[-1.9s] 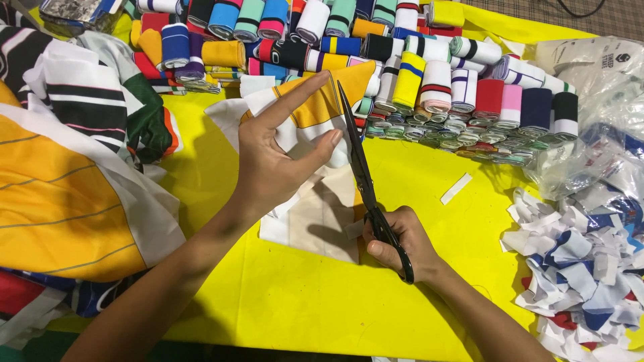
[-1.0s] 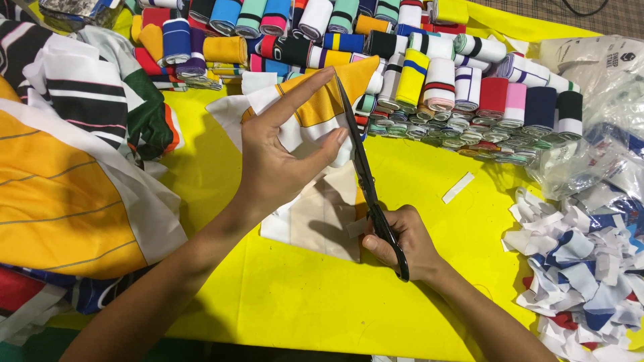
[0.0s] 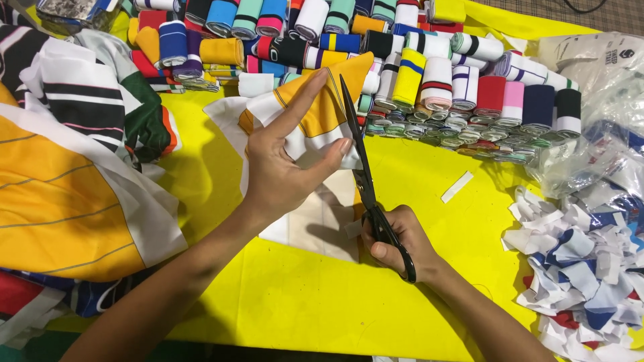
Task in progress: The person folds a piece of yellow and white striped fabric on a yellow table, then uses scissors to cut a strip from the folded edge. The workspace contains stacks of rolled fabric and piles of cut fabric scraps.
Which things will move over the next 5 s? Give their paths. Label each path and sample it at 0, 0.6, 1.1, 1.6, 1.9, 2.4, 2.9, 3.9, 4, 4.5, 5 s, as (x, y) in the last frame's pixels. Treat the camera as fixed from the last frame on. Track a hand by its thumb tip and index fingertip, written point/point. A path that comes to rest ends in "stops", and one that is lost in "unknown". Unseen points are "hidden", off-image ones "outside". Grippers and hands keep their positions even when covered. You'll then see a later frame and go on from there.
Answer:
left hand: (345, 140)/(321, 74) (348, 144)/(322, 78) (350, 146)/(324, 80) (352, 148)/(327, 83) (350, 148)/(325, 81) (347, 148)/(319, 77) (330, 129)/(315, 79) (338, 140)/(315, 78) stops

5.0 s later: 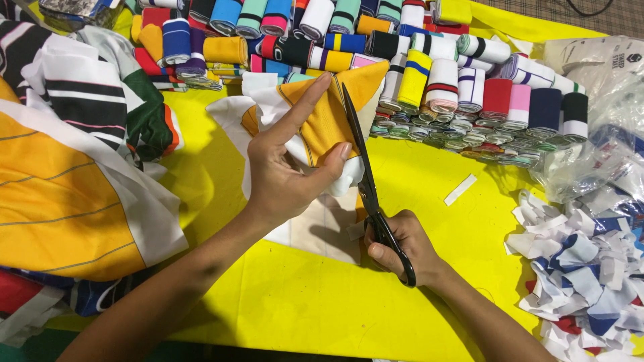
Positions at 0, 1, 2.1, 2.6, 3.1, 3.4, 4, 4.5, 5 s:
black scissors: (367, 192) (370, 191) (370, 190) (367, 193) (366, 192) (370, 190) (388, 161) (381, 163) (380, 164)
yellow and white striped fabric piece: (316, 156) (317, 158) (317, 158) (314, 156) (315, 160) (319, 161) (342, 143) (328, 148) (330, 148)
left hand: (344, 143)/(325, 79) (350, 153)/(329, 84) (353, 155)/(332, 83) (312, 120)/(277, 48) (326, 123)/(325, 89) (335, 128)/(331, 77) (383, 93)/(384, 22) (362, 101)/(361, 26) (362, 106)/(366, 26)
right hand: (367, 250)/(372, 256) (379, 258)/(376, 256) (366, 245)/(375, 256) (367, 251)/(375, 257) (370, 252)/(377, 255) (384, 255)/(380, 259) (389, 227)/(380, 233) (383, 222)/(383, 232) (381, 218)/(385, 231)

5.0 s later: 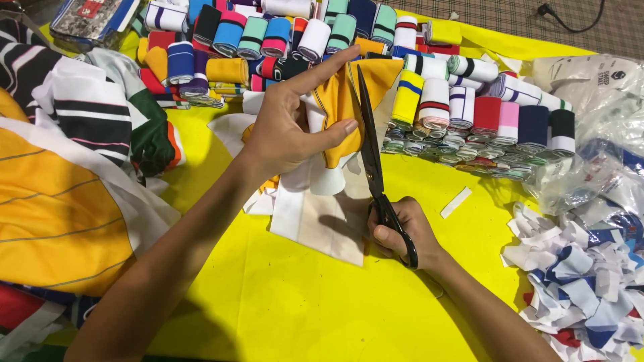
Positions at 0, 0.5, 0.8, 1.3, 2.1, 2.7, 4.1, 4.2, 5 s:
left hand: (353, 122)/(355, 50) (351, 121)/(353, 45) (350, 119)/(353, 49) (352, 122)/(352, 46) (357, 123)/(352, 45) (358, 122)/(354, 46) (360, 131)/(358, 50) stops

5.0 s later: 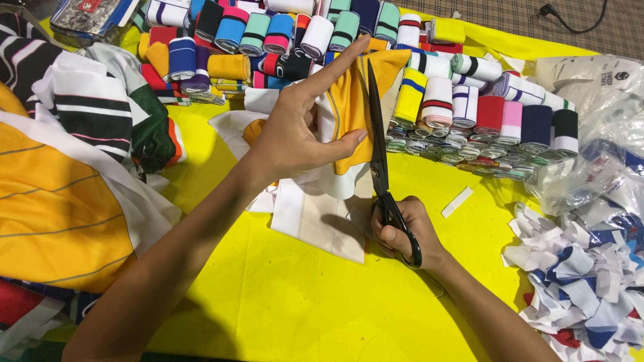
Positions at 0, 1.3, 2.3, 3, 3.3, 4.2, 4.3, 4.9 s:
left hand: (366, 131)/(364, 41) (367, 130)/(363, 41) (361, 112)/(362, 53) (361, 115)/(359, 51) (363, 115)/(358, 47) (366, 125)/(362, 53) (364, 126)/(360, 53) (358, 128)/(356, 56)
right hand: (382, 231)/(382, 242) (372, 225)/(380, 243) (385, 238)/(384, 245) (376, 230)/(381, 244) (373, 229)/(380, 244) (376, 241)/(375, 254) (374, 239)/(372, 252) (378, 238)/(381, 251)

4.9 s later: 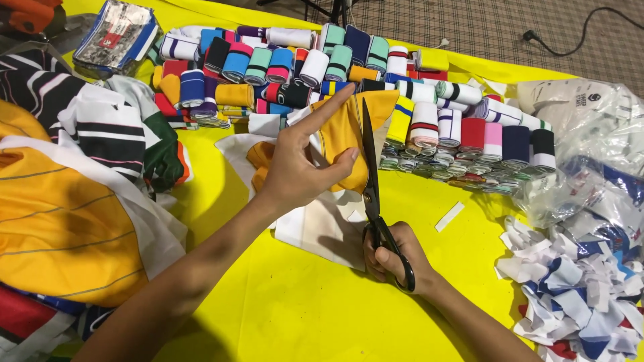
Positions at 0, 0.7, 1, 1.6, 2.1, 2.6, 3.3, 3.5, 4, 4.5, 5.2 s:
black scissors: (371, 198) (371, 199) (371, 199) (373, 198) (357, 213) (365, 220) (368, 217) (369, 216) (370, 217) (369, 218) (450, 185)
yellow and white striped fabric piece: (325, 182) (326, 183) (325, 183) (329, 178) (315, 188) (321, 188) (324, 185) (325, 184) (325, 185) (320, 183) (318, 198)
left hand: (354, 150)/(350, 89) (356, 153)/(350, 89) (357, 155)/(350, 90) (357, 162)/(354, 91) (337, 182)/(318, 112) (344, 166)/(338, 113) (353, 168)/(343, 106) (354, 169)/(343, 106) (352, 170)/(343, 105) (324, 132)/(318, 106) (362, 194)/(362, 155)
right hand: (375, 252)/(379, 266) (368, 250)/(374, 265) (367, 248)/(377, 266) (379, 254)/(378, 264) (366, 267)/(369, 278) (374, 276)/(373, 286) (372, 272)/(371, 284) (371, 268)/(372, 282) (366, 265)/(374, 281) (377, 277)/(378, 285) (390, 228)/(398, 225)

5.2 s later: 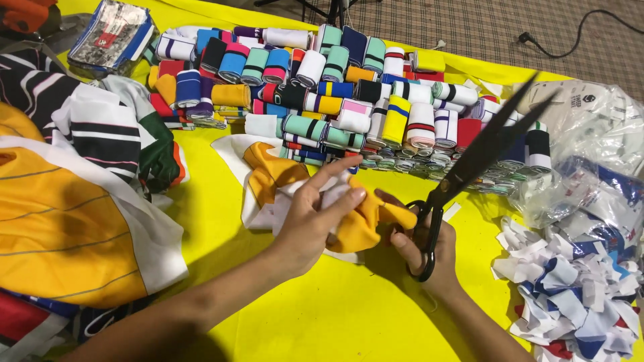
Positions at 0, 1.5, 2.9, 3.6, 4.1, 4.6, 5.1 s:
black scissors: (449, 186) (459, 193) (397, 199) (411, 181) (418, 176) (413, 175) (403, 174)
left hand: (362, 195)/(361, 156) (337, 207)/(337, 176) (347, 222)/(337, 222) (330, 182)/(339, 167) (358, 231)/(349, 202) (357, 234)/(364, 207) (347, 217)/(363, 209)
right hand: (389, 229)/(397, 226) (368, 223)/(391, 221) (354, 252)/(366, 249) (354, 223)/(370, 224) (362, 217)/(381, 218) (366, 220)/(378, 218) (358, 223)/(370, 219)

